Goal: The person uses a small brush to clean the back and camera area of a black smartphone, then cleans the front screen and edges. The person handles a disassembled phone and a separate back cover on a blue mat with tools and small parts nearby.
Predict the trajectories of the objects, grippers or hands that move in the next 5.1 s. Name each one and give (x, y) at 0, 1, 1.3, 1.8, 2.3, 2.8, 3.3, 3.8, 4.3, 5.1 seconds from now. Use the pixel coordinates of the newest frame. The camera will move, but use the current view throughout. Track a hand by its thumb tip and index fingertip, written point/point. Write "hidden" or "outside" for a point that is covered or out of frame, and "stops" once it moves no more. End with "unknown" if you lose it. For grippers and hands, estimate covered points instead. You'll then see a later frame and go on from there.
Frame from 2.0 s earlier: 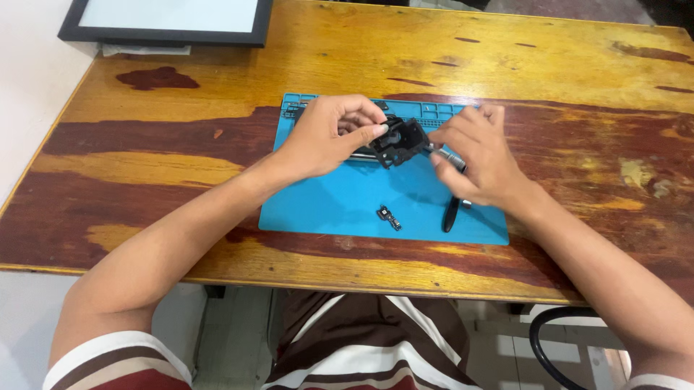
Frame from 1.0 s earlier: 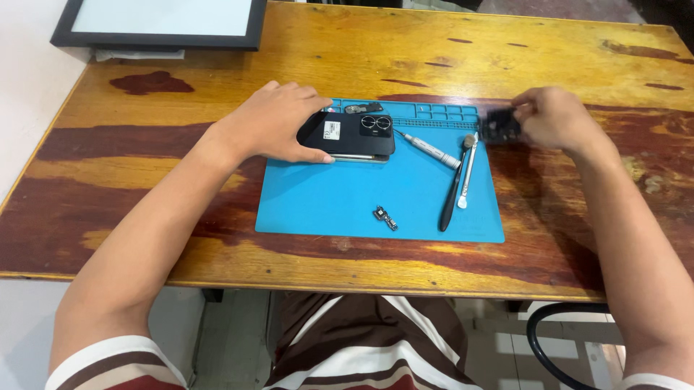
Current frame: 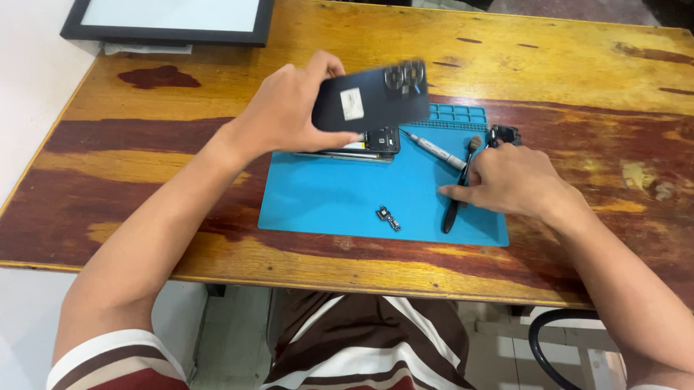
black phone back cover: (371, 97) (355, 122) (357, 124) (356, 142) (349, 184) (352, 196) (353, 193) (353, 197) (353, 196) (358, 180)
small black brush: (461, 184) (462, 165) (468, 141) (439, 130) (422, 154) (410, 169) (380, 209) (384, 203) (400, 173) (396, 191)
silver precision screwdriver: (436, 151) (436, 151) (436, 151) (436, 153) (435, 138) (451, 136) stops
left hand: (354, 136)/(338, 74) (342, 148)/(340, 96) (340, 151)/(340, 99) (334, 167)/(350, 114) (314, 200)/(356, 147) (315, 227)/(334, 169) (321, 224)/(336, 166) (325, 217)/(335, 167) (322, 216)/(336, 165) (352, 203)/(329, 169)
right hand: (446, 197)/(493, 205) (466, 184)/(488, 178) (471, 156)/(479, 150) (458, 138)/(466, 135) (440, 157)/(453, 160) (431, 168)/(451, 177) (413, 199)/(440, 211) (411, 204)/(427, 208) (419, 178)/(430, 170) (416, 212)/(428, 192)

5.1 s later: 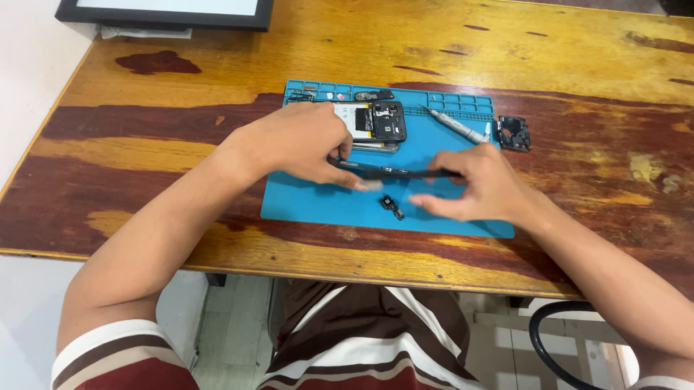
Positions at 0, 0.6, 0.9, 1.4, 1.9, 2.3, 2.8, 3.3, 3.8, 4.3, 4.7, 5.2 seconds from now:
black phone back cover: (363, 170) (362, 174) (365, 173) (365, 177) (363, 180) (364, 175) (361, 182) stops
small black brush: (418, 175) (400, 220) (448, 172) (429, 167) (398, 187) (405, 156) (399, 178) (396, 188) (399, 165) (393, 176) (397, 165) (397, 176)
small flex cable module: (391, 207) (415, 221) (457, 188) stops
left hand: (357, 193)/(333, 159) (342, 219)/(337, 154) (341, 222)/(338, 155) (340, 221)/(334, 151) (338, 220)/(327, 156) (338, 219)/(334, 155) (335, 220)/(331, 156) (335, 221)/(334, 154) (335, 222)/(332, 152) (332, 208)/(340, 154) (336, 216)/(332, 161) (336, 215)/(333, 158)
right hand: (422, 203)/(433, 183) (430, 231)/(425, 210) (470, 196)/(476, 181) (451, 164)/(478, 187) (415, 180)/(457, 192) (418, 164)/(440, 164) (414, 180)/(443, 184) (411, 187)/(441, 191) (413, 167)/(433, 172) (406, 181)/(427, 177) (408, 169)/(425, 166) (414, 178)/(440, 184)

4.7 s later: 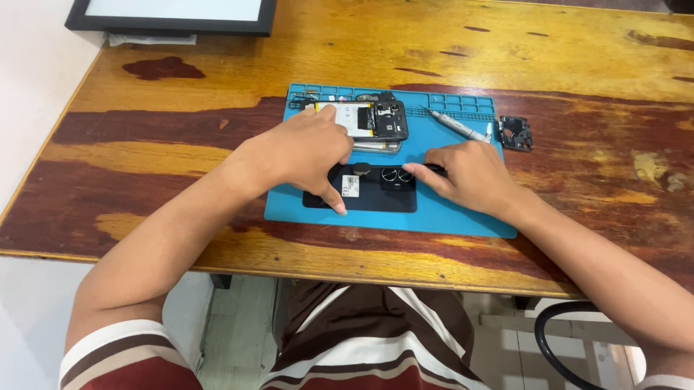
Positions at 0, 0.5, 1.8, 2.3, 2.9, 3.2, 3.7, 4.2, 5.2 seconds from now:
small black brush: (397, 167) (398, 178) (415, 168) (418, 177) (430, 180) (430, 180) (425, 173) (437, 172) (451, 190)
right hand: (408, 171)/(425, 168) (414, 180)/(441, 185) (434, 148)/(455, 166) (439, 154)/(466, 174) (451, 156)/(471, 167) (447, 159)/(472, 169) (443, 154)/(464, 164) (459, 156)/(477, 162) (467, 168)/(491, 178)

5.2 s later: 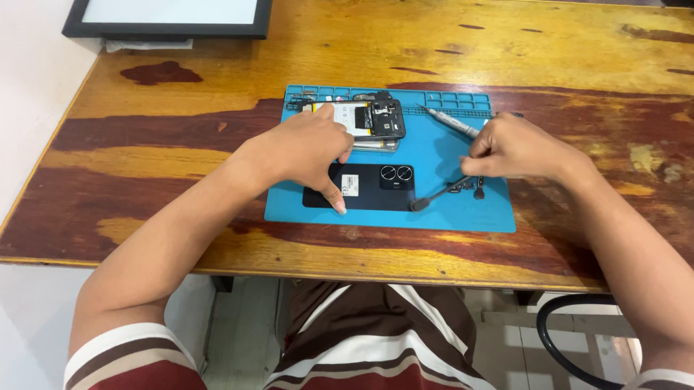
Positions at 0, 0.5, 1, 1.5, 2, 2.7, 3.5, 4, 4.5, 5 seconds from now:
small black brush: (449, 187) (447, 181) (430, 174) (412, 178) (450, 162) (433, 151) (430, 186) (418, 175) (417, 170) (428, 166)
right hand: (464, 165)/(488, 175) (463, 163)/(487, 170) (444, 157)/(469, 169) (426, 158)/(451, 175) (469, 144)/(478, 143) (454, 131)/(471, 145) (450, 160)/(472, 169) (438, 153)/(458, 167) (436, 150)/(458, 169) (444, 148)/(473, 170)

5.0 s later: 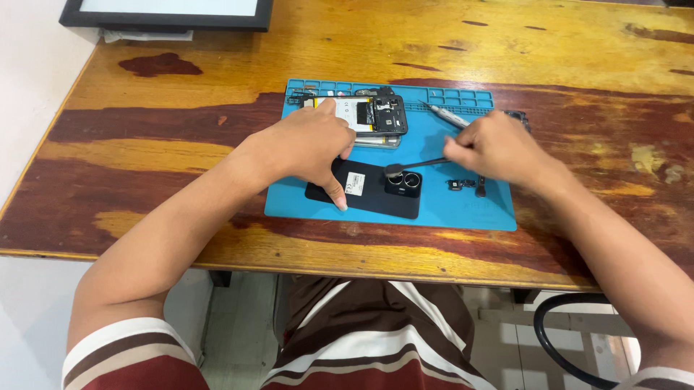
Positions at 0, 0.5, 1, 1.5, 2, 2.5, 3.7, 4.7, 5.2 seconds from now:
small black brush: (429, 163) (425, 163) (433, 166) (446, 159) (446, 169) (445, 167) (422, 176) (424, 166) (427, 173)
left hand: (337, 213)/(335, 158) (338, 213)/(335, 158) (338, 212)/(336, 157) (339, 212)/(334, 157) (338, 216)/(331, 159) (338, 215)/(331, 159) (338, 216)/(332, 159) (337, 212)/(366, 161) (337, 211)/(365, 164)
right hand: (446, 144)/(475, 166) (441, 146)/(469, 160) (450, 147)/(474, 160) (467, 139)/(483, 145) (469, 147)/(482, 149) (469, 143)/(485, 147) (438, 152)/(466, 172) (444, 141)/(467, 157) (446, 147)/(469, 159)

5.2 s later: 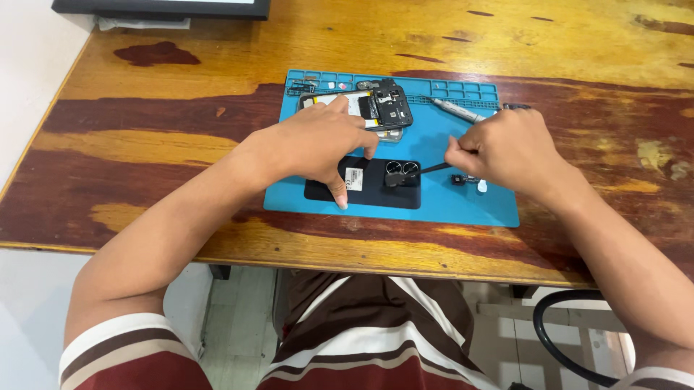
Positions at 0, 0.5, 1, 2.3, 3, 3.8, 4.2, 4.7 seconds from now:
small black brush: (429, 169) (433, 167) (447, 158) (424, 163) (428, 166) (462, 156) (462, 156) (446, 165)
right hand: (450, 142)/(473, 155) (451, 142)/(474, 157) (468, 138)/(492, 156) (442, 139)/(462, 156) (453, 138)/(480, 153) (489, 125)/(506, 124) (486, 126)/(503, 121) (456, 140)/(474, 142)

